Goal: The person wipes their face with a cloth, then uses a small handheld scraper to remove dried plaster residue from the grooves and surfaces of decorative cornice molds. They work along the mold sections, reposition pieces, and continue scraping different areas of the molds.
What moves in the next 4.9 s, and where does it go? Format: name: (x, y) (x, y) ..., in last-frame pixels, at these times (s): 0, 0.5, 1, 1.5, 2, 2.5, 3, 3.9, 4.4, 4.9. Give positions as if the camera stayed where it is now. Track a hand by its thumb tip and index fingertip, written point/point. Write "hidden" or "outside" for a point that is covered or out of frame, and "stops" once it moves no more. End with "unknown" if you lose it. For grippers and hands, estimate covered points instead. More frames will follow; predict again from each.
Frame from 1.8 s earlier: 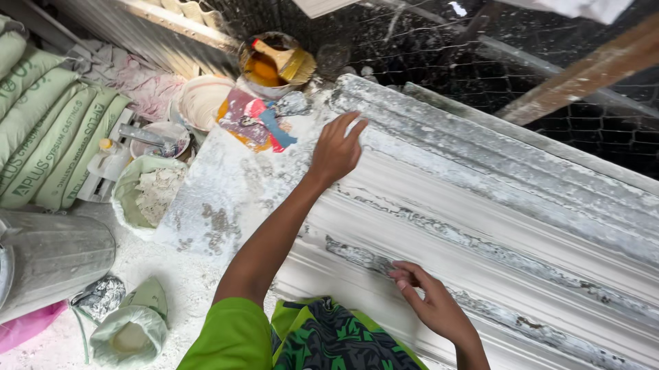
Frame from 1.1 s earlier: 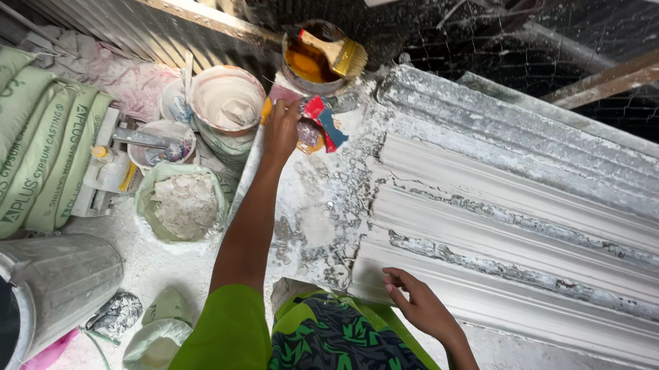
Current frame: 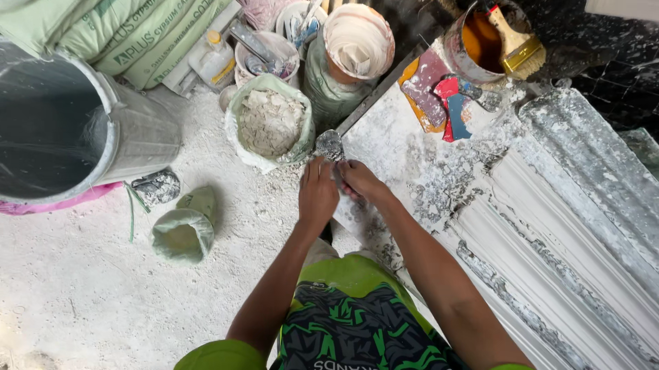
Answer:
small metal scraper: (332, 152) (371, 216) (334, 217) (284, 262) (380, 276) (385, 277) (392, 275) (396, 268) (390, 269) (388, 283)
left hand: (330, 184)/(332, 165) (367, 215)/(360, 205) (324, 235)/(338, 212) (287, 271)/(275, 254) (363, 290)/(360, 276) (360, 291)/(369, 272) (376, 293)/(377, 283) (383, 280)/(381, 271) (376, 284)/(368, 275) (378, 291)/(372, 282)
right hand: (337, 159)/(333, 169) (369, 232)/(379, 214) (415, 262)/(411, 250) (454, 274)/(450, 264) (425, 283)/(422, 266) (412, 272)/(429, 248) (408, 273)/(428, 247) (410, 272)/(429, 245) (402, 244)/(396, 221) (419, 257)/(409, 245)

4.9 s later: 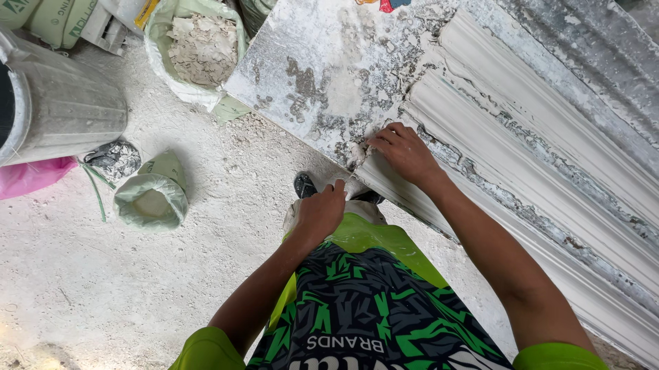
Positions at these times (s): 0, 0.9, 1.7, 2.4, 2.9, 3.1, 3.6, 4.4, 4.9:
small metal scraper: (349, 180) (358, 165) (360, 162) (362, 158) (358, 153) (361, 153) (365, 151) (382, 140) (336, 163)
left hand: (344, 196)/(338, 189) (338, 185)/(340, 174) (345, 179)/(344, 171) (346, 171)/(346, 165) (347, 168)/(343, 161) (345, 167)/(346, 160) (350, 162)/(346, 162) (380, 161)/(370, 152) (325, 190)/(335, 165)
right hand: (382, 152)/(370, 142) (388, 163)/(378, 159) (383, 151)/(386, 146) (384, 148)/(388, 148) (382, 161)/(382, 158) (382, 162)/(382, 160) (377, 164)/(380, 159) (380, 163)/(385, 162) (385, 160)/(388, 161)

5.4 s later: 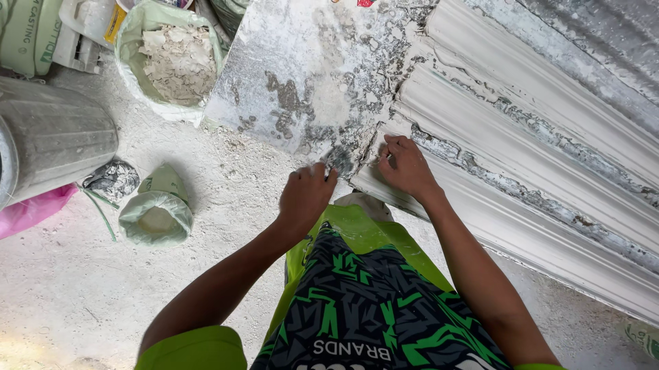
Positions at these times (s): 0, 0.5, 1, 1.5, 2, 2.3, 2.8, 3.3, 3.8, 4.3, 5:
small metal scraper: (336, 162) (342, 158) (315, 163) (324, 164) (342, 130) (255, 73) (274, 93) (367, 98) (371, 111) (380, 116) (384, 113)
left hand: (318, 187)/(329, 168) (327, 181)/(339, 162) (292, 192)/(306, 171) (315, 192)/(326, 169) (331, 152)/(344, 133) (265, 86)/(254, 78) (283, 109)/(294, 108) (362, 126)/(357, 102) (356, 139)/(359, 119) (370, 144)/(368, 131) (374, 137)/(371, 125)
right hand: (383, 159)/(387, 156) (382, 160)/(384, 155) (379, 157)/(382, 154) (378, 158)/(379, 153) (377, 154)/(378, 150) (375, 147)/(379, 140) (376, 159)/(377, 151) (414, 170)/(414, 157) (425, 134)/(424, 120) (405, 112)/(404, 95) (403, 92)/(379, 78)

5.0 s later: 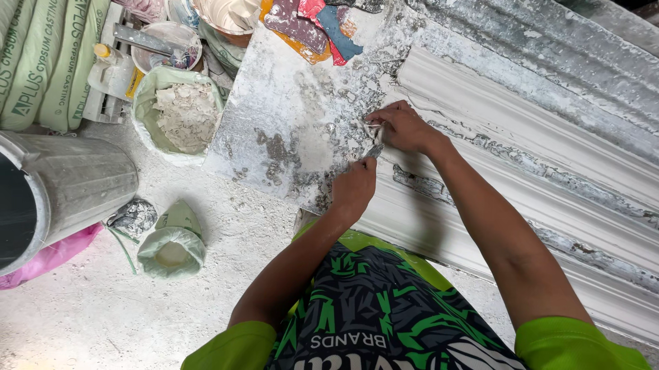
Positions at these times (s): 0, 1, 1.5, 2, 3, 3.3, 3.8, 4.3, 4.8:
small metal scraper: (373, 152) (377, 141) (359, 151) (351, 153) (372, 152) (374, 144) (376, 149) (372, 144) (380, 145)
left hand: (366, 174)/(362, 164) (372, 166)/(370, 161) (353, 171)/(348, 163) (345, 175)/(342, 165) (369, 167)/(366, 168) (365, 156)/(361, 157) (370, 173)/(367, 160) (361, 157)/(358, 154) (371, 159)/(370, 159)
right hand: (389, 132)/(366, 121) (386, 139)/(364, 126) (375, 140)/(367, 131) (387, 143)/(387, 142) (387, 145)/(390, 134) (388, 139)/(391, 130) (387, 141)/(388, 135) stops

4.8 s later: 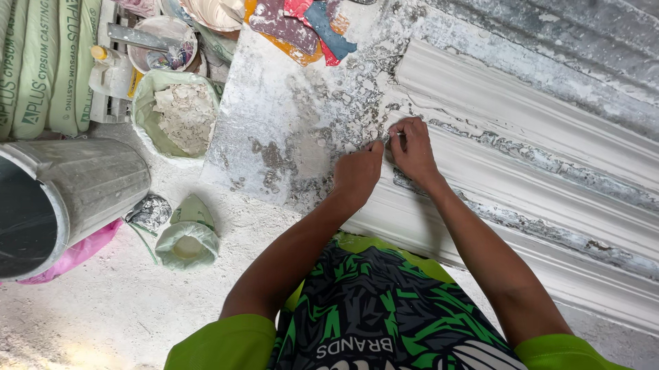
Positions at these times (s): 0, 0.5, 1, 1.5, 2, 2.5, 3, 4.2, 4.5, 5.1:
small metal scraper: (383, 142) (385, 135) (388, 132) (374, 140) (387, 138) (388, 129) hidden (371, 124) (338, 152) (349, 148)
left hand: (374, 157)/(372, 156) (374, 149)/(371, 147) (379, 148)/(377, 146) (363, 159)/(361, 150) (378, 153)/(374, 152) (380, 145)/(372, 141) (387, 148)/(382, 138) (362, 140)/(360, 135) (325, 177)/(337, 157) (347, 162)/(351, 153)
right hand: (394, 135)/(394, 132) (396, 127)/(398, 126) (396, 128)/(397, 125) (389, 138)/(397, 139) (387, 152)/(395, 152) (391, 146)/(396, 147) (385, 154)/(390, 128) (392, 151)/(399, 152) stops

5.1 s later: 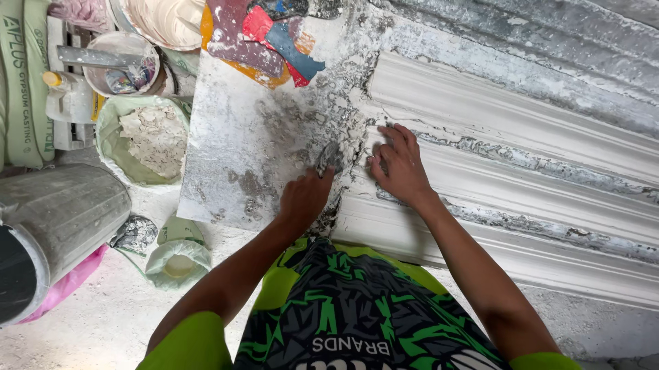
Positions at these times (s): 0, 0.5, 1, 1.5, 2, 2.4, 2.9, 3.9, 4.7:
small metal scraper: (328, 159) (343, 126) (252, 135) (209, 136) (253, 119) (413, 153) (349, 98) (366, 99) (373, 93)
left hand: (327, 174)/(330, 163) (338, 150)/(339, 139) (261, 155)/(243, 135) (215, 144)/(227, 133) (263, 142)/(251, 124) (411, 180)/(408, 167) (344, 128)/(338, 118) (364, 127)/(360, 122) (369, 127)/(363, 118)
right hand: (374, 160)/(380, 159) (373, 160)/(378, 158) (349, 164)/(347, 153) (341, 179)/(338, 172) (379, 194)/(378, 182) (406, 195)/(408, 194) (427, 154)/(427, 133) (397, 101)/(394, 68) (384, 89)/(364, 84)

